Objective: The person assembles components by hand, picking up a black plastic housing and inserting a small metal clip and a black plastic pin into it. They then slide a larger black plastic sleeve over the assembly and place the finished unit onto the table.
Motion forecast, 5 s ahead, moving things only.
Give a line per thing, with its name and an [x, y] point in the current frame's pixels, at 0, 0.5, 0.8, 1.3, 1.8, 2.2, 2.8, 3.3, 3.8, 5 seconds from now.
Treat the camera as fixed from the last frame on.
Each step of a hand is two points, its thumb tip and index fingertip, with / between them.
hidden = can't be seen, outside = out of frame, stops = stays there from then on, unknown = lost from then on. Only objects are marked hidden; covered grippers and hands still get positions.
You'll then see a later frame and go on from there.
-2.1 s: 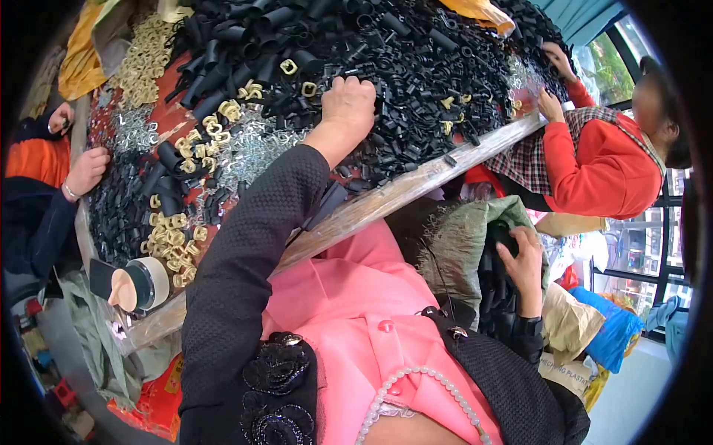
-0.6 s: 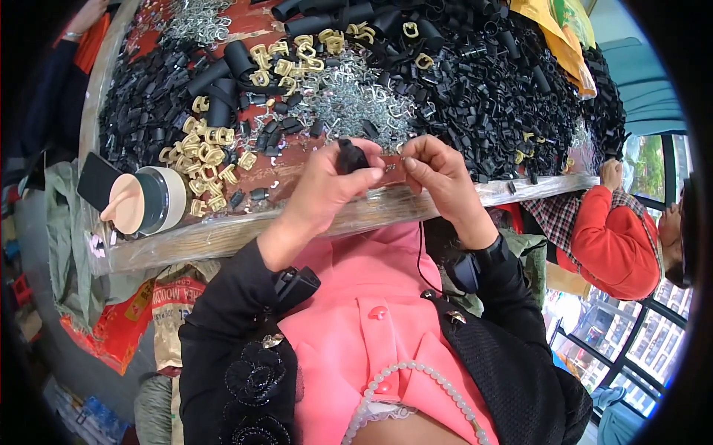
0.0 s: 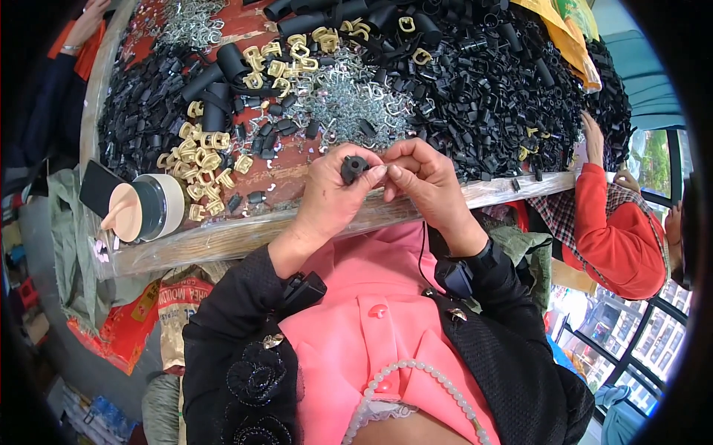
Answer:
black plastic housing: [353, 169] [357, 167] [348, 158] [345, 160] [349, 169] [344, 165] [333, 170] [331, 177] [334, 177] [344, 173]
left hand: [381, 170]/[377, 165] [380, 161]/[378, 160] [376, 160]/[373, 161] [374, 165]/[375, 166] [373, 166]/[370, 164] [377, 171]/[374, 173] [364, 171]/[361, 175] [363, 174]/[358, 177] [359, 166]/[354, 171] [346, 156]/[364, 160]
right hand: [391, 168]/[387, 157] [394, 151]/[394, 143] [389, 162]/[385, 166] [381, 170]/[382, 173] [381, 174]/[382, 177] [388, 171]/[385, 179] [371, 175]/[380, 175] [367, 181]/[370, 182] [368, 165]/[363, 171] [377, 174]/[378, 169]

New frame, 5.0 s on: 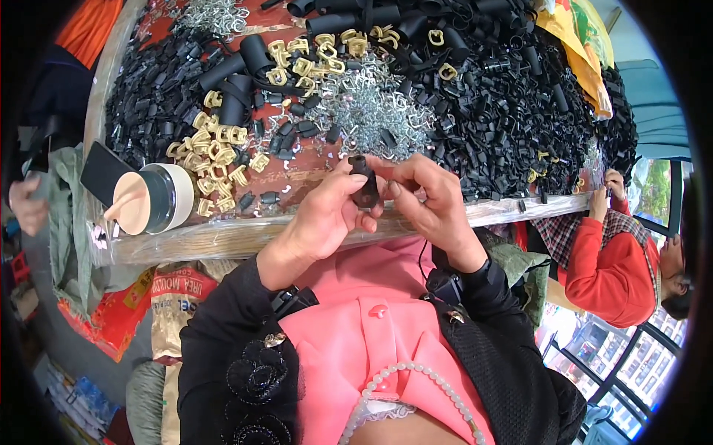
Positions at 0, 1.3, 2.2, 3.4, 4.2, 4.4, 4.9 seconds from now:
black plastic housing: [363, 181] [365, 180] [353, 156] [356, 162] [365, 171] [361, 173] [331, 161]
small silver metal clip: hidden hidden [393, 118] [378, 163] [370, 185] [366, 186] [333, 172]
left hand: [368, 165]/[384, 171] [354, 188]/[365, 180] [346, 168]/[354, 153] [338, 170]/[356, 156] [350, 179]/[370, 173] [352, 186]/[367, 176] [326, 178]/[336, 164]
right hand: [396, 186]/[398, 182] [383, 186]/[390, 181] [404, 113]/[398, 118] [391, 155]/[390, 161] [381, 179]/[388, 174] [378, 184]/[382, 178] [338, 69]/[339, 58]

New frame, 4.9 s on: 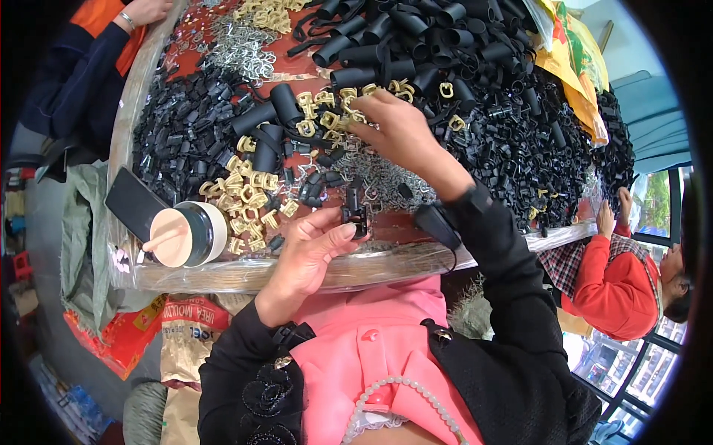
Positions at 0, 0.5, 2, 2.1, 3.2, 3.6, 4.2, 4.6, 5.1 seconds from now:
black plastic housing: [354, 210] [353, 207] [323, 227] [317, 229] [283, 232] [319, 219] [326, 226] [327, 218] [317, 213]
large black plastic sleeve: [285, 103] [285, 103] [285, 103] [285, 103] [285, 103] [285, 103] [285, 103] [285, 103] [356, 140]
gold plastic bracket: hidden [395, 158] [322, 237] [317, 240] [287, 242] [321, 231] [324, 229] [324, 225] [315, 218]
left hand: [350, 226]/[358, 213] [347, 221]/[356, 206] [320, 242]/[333, 230] [311, 244]/[324, 231] [280, 247]/[287, 232] [313, 237]/[320, 219] [317, 231]/[337, 224] [318, 226]/[329, 214] [308, 221]/[316, 203]
right hand: [359, 123]/[359, 112] [395, 162]/[389, 151] [365, 220]/[368, 212] [362, 217]/[363, 208] [319, 202]/[312, 193] [340, 226]/[329, 208] [341, 227]/[331, 214] [301, 98]/[278, 89] [373, 158]/[360, 126]

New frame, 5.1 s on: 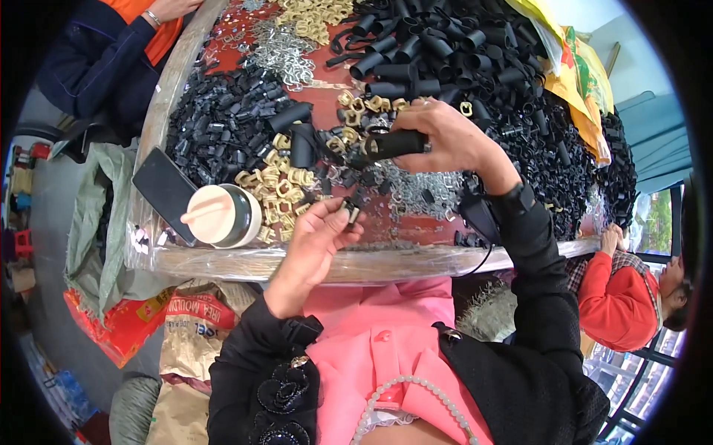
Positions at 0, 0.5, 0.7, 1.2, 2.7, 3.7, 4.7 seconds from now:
black plastic housing: [352, 208] [392, 227] [388, 233] [382, 235] hidden hidden hidden
black plastic housing: hidden hidden hidden hidden hidden [464, 178] [381, 206]
large black plastic sleeve: [397, 144] [447, 225] [429, 237] [412, 238] [500, 266] hidden hidden
gold plastic bracket: [350, 212] [380, 228] [387, 234] hidden hidden hidden hidden
left hand: [345, 214]/[351, 200] [381, 228]/[384, 215] [390, 237]/[390, 222] [392, 240]/[388, 218] [405, 246]/[393, 216] [424, 221]/[424, 211] [373, 219]/[377, 203]
right hand: [407, 163]/[397, 133] [447, 247]/[438, 209] [433, 259]/[424, 222] [412, 260]/[408, 228] [539, 255]/[485, 235] [467, 200]/[471, 190] [425, 227]/[427, 223]

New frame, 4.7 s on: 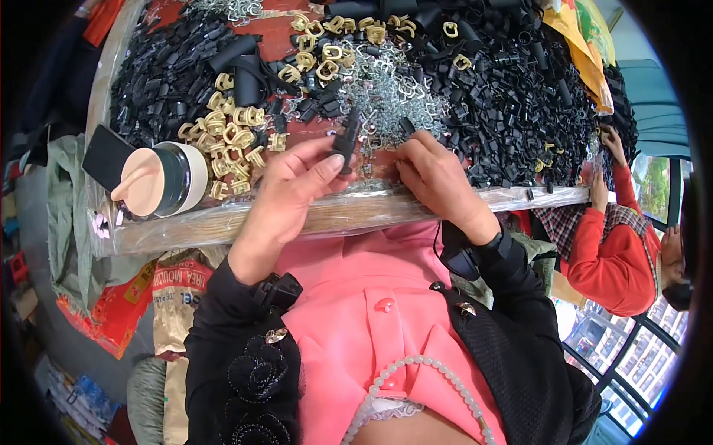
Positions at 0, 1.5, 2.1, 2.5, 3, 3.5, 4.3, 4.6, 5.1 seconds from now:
black plastic housing: [346, 140] [378, 180] [374, 175] [371, 163] [361, 164] [359, 151] [360, 141] stops
small silver metal clip: hidden hidden hidden hidden hidden [407, 96] [398, 120] [381, 145] [378, 151]
left hand: [336, 157]/[342, 137] [360, 178]/[377, 175] [355, 171]/[372, 166] [350, 165]/[368, 156] [342, 171]/[360, 159] [343, 161]/[359, 151] [345, 152]/[360, 138] stops
right hand: [405, 163]/[406, 158] [398, 217]/[387, 191] [382, 215]/[370, 179] [394, 189]/[387, 149] [397, 73]/[393, 58] [409, 91]/[410, 91] [407, 116]/[403, 102] [387, 138]/[387, 122] [390, 153]/[393, 153]

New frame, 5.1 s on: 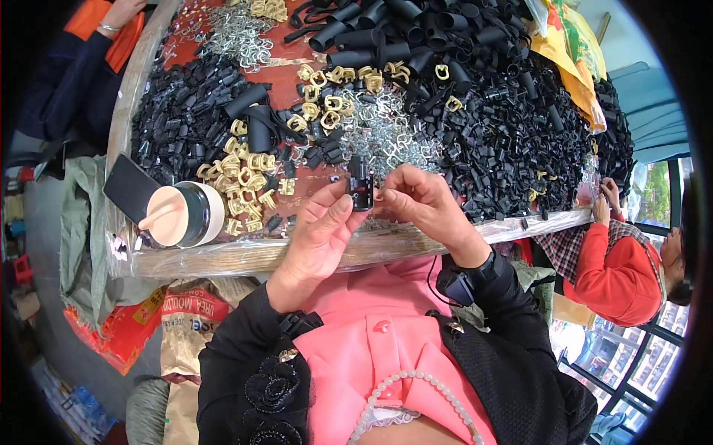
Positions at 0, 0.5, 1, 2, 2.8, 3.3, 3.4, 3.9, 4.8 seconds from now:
black plastic housing: [360, 185] [370, 195] [360, 205] [278, 231] [336, 203] [335, 208] [329, 214] [283, 224] [359, 202]
small silver metal clip: [377, 195] [374, 207] [364, 218] [282, 240] hidden hidden hidden hidden hidden
gold plastic bracket: hidden hidden hidden hidden [351, 206] [335, 217] [328, 222] [285, 233] [352, 209]
small black plastic pin: hidden hidden hidden hidden hidden hidden hidden [288, 190] [362, 209]
left hand: [343, 198]/[359, 180] [354, 206]/[369, 191] [350, 219]/[360, 203] [272, 245]/[279, 225] [324, 217]/[333, 199] [325, 225]/[336, 210] [317, 229]/[328, 214] [277, 236]/[284, 221] [346, 216]/[359, 206]
right hand: [387, 197]/[390, 196] [387, 206]/[394, 204] [373, 225]/[380, 215] [301, 187]/[294, 179] [356, 195]/[359, 202] [340, 210]/[351, 211] [336, 207]/[345, 206] [307, 187]/[297, 174] [357, 232]/[364, 198]

